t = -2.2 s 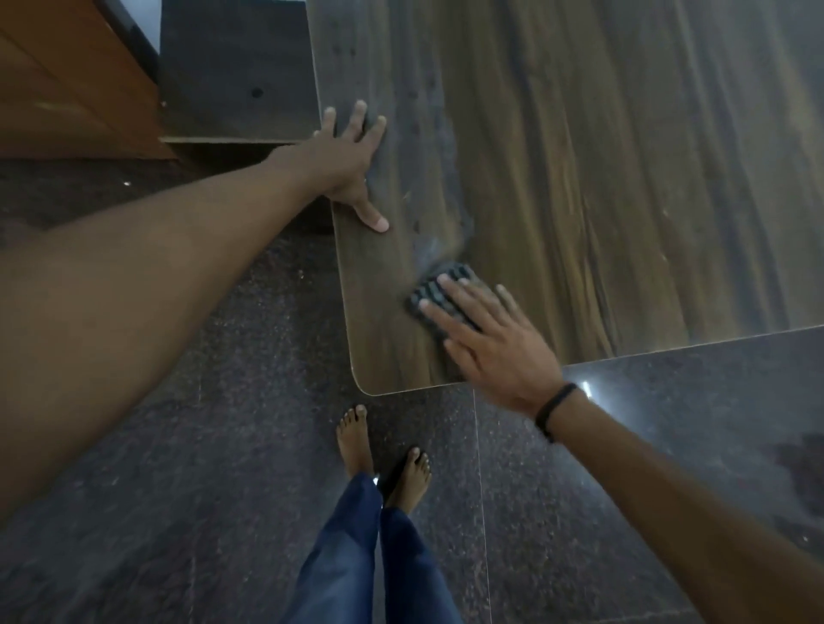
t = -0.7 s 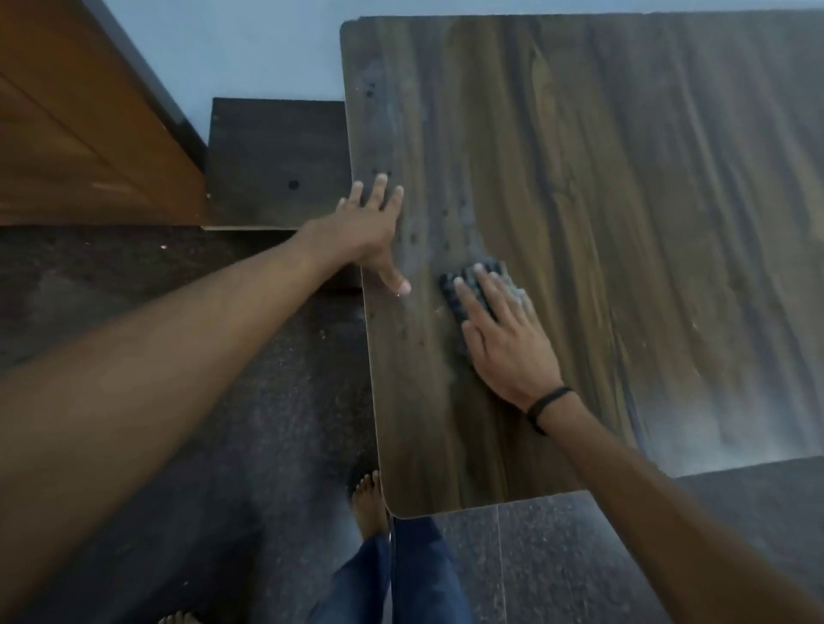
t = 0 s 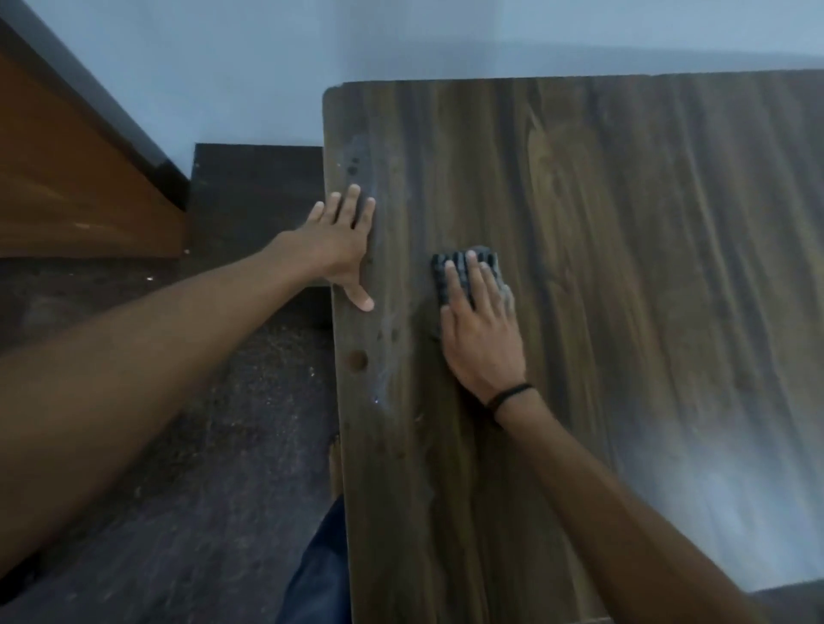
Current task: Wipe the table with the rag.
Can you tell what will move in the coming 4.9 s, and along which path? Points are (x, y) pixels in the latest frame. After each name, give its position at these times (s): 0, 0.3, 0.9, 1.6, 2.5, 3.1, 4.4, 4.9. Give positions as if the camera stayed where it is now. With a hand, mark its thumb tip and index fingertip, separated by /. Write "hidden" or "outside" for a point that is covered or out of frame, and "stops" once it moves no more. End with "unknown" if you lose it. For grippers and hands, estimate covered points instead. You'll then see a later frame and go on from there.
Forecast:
blue checkered rag: (467, 279) (461, 249) (454, 187) (413, 150) (397, 102) (419, 108) (409, 112) (408, 169)
left hand: (373, 310)/(366, 197) (373, 227)/(351, 115) (368, 209)/(353, 108) (365, 216)/(350, 112) (366, 214)/(350, 112) (368, 209)/(350, 106) (368, 247)/(348, 146) (369, 249)/(348, 148)
right hand: (452, 307)/(460, 267) (442, 275)/(450, 236) (433, 208)/(439, 172) (402, 175)/(397, 137) (393, 124)/(386, 86) (412, 128)/(407, 94) (404, 132)/(394, 99) (400, 199)/(391, 162)

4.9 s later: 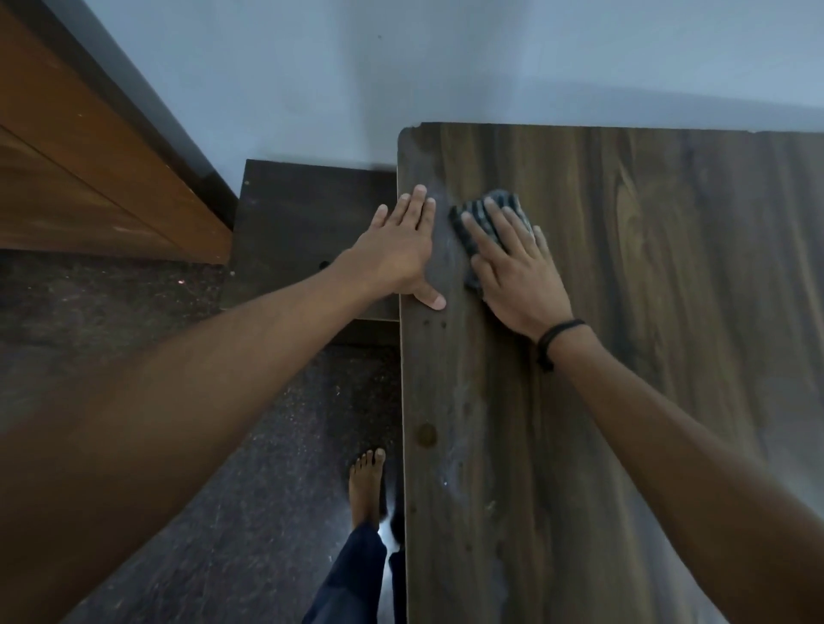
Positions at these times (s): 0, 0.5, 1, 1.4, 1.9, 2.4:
blue checkered rag: (492, 223) (511, 294) (514, 357) (494, 418) (513, 464) (512, 516)
left hand: (441, 306)/(427, 194) (441, 314)/(428, 194) (443, 358)/(428, 232) (437, 374)/(430, 248) (440, 408)/(435, 275) (434, 398)/(431, 278)
right hand: (480, 254)/(473, 212) (489, 327)/(489, 282) (502, 389)/(496, 341) (472, 453)/(471, 401) (491, 496)/(497, 444) (502, 555)/(495, 501)

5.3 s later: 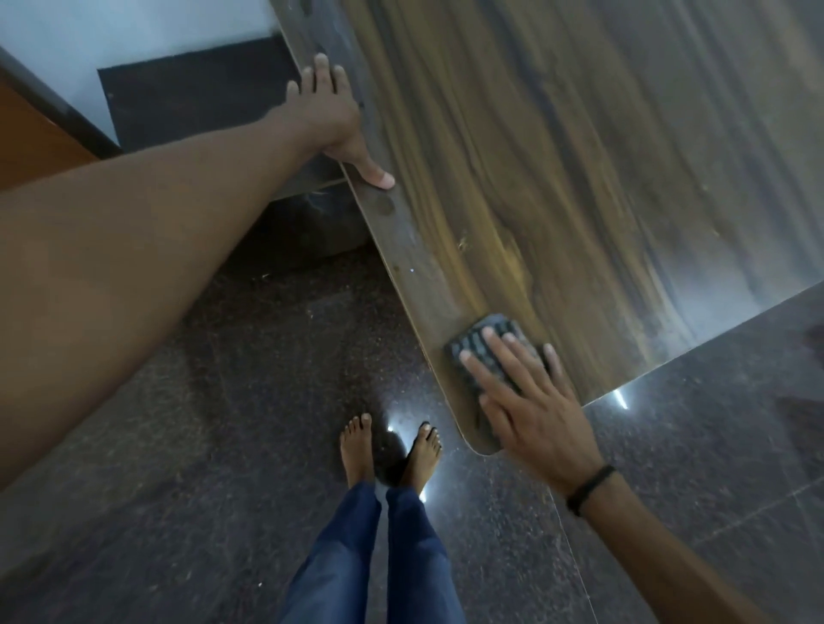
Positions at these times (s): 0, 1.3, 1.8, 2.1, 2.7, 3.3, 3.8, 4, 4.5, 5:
blue checkered rag: (493, 354) (430, 204) (406, 201) (384, 161) (363, 120) (336, 74) (345, 21) (324, 33) (323, 9) outside
left hand: (390, 178)/(329, 57) (362, 103)/outside (336, 41)/outside (325, 47)/outside (326, 42)/outside outside outside outside outside outside
right hand: (485, 392)/(468, 347) (415, 241)/(409, 195) (400, 242)/(385, 198) (379, 201)/(364, 157) (355, 160)/(340, 114) (323, 110)/(311, 65) (330, 54)/(322, 11) (322, 61)/(307, 18) (311, 43)/outside (315, 13)/outside

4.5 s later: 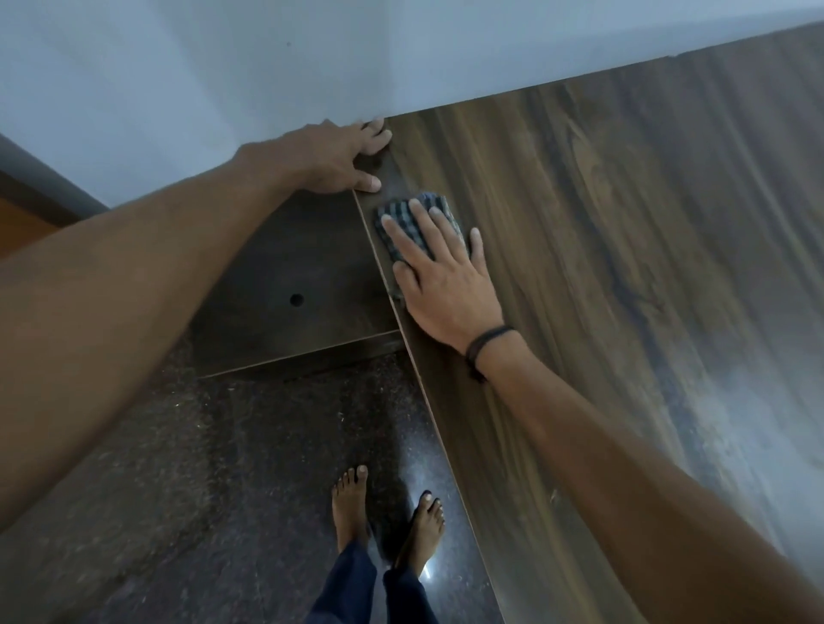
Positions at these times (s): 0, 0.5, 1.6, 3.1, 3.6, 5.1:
blue checkered rag: (418, 229) (430, 200) (400, 202) (403, 170) (426, 198) (406, 160)
left hand: (378, 184)/(389, 129) (376, 182)/(387, 128) (432, 210)/(400, 148) (447, 190)/(405, 129) (453, 227)/(432, 158) (453, 180)/(401, 119)
right hand: (403, 261)/(394, 215) (409, 229)/(404, 182) (550, 239)/(567, 204) (529, 267)/(543, 197) stops

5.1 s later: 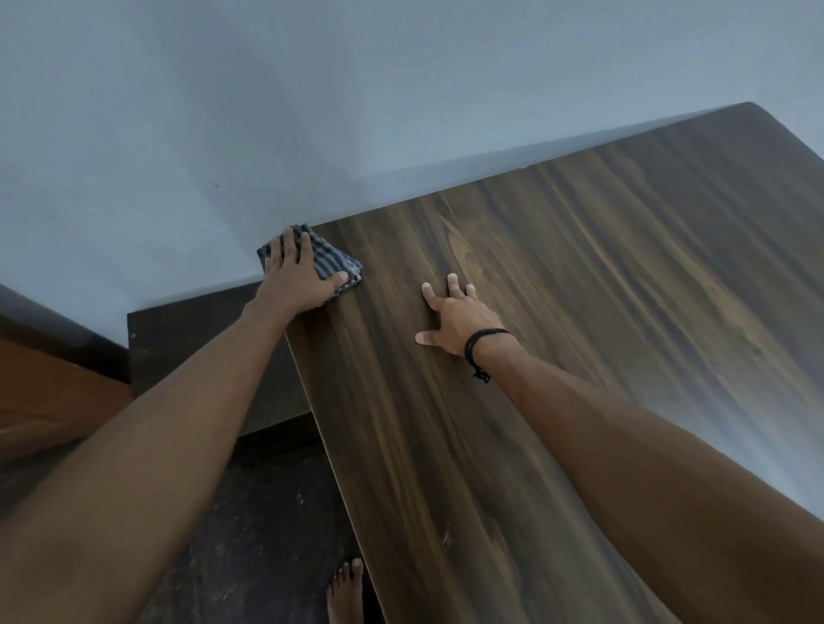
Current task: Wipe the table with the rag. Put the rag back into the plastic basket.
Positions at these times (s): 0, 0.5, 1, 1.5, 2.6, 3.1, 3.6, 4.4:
blue checkered rag: (310, 262) (311, 260) (324, 288) (362, 324) outside outside outside outside
left hand: (348, 275)/(305, 233) (348, 273)/(307, 231) (358, 305)/(313, 260) (398, 341)/(357, 295) outside/(459, 623) outside outside outside
right hand: (420, 337)/(427, 282) (420, 338)/(427, 282) (421, 335)/(427, 282) (427, 346)/(428, 288) (513, 528)/(490, 460) outside/(534, 599) outside outside

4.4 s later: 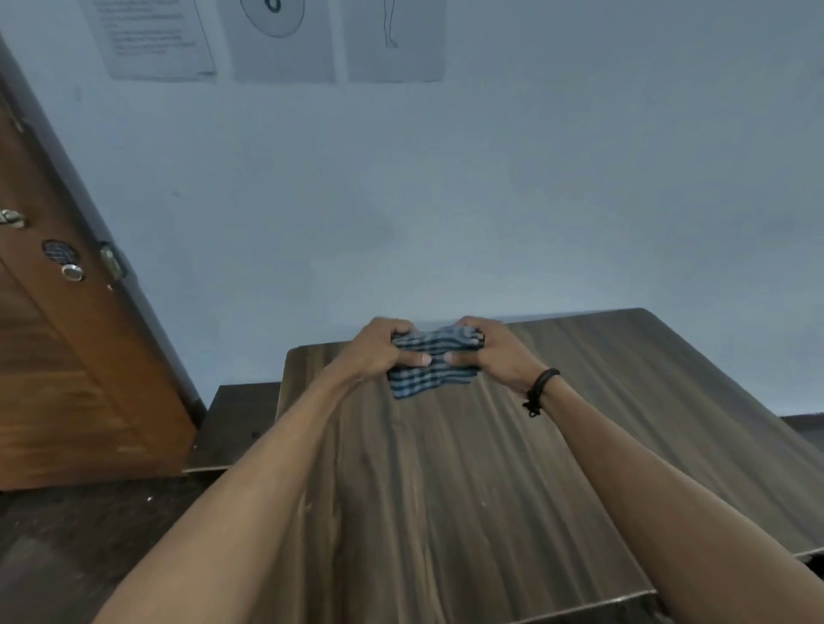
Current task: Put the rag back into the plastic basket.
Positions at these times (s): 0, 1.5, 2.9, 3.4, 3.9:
blue checkered rag: (434, 359) outside (812, 385) (767, 421) (755, 428)
left hand: (430, 366)/(420, 355) (815, 295)/(809, 271) (807, 383)/(805, 376) (763, 420)/(756, 415) (743, 426)/(738, 423)
right hand: (446, 363)/(451, 346) outside (823, 392)/(817, 382) (781, 425)/(768, 415) (781, 432)/(759, 423)

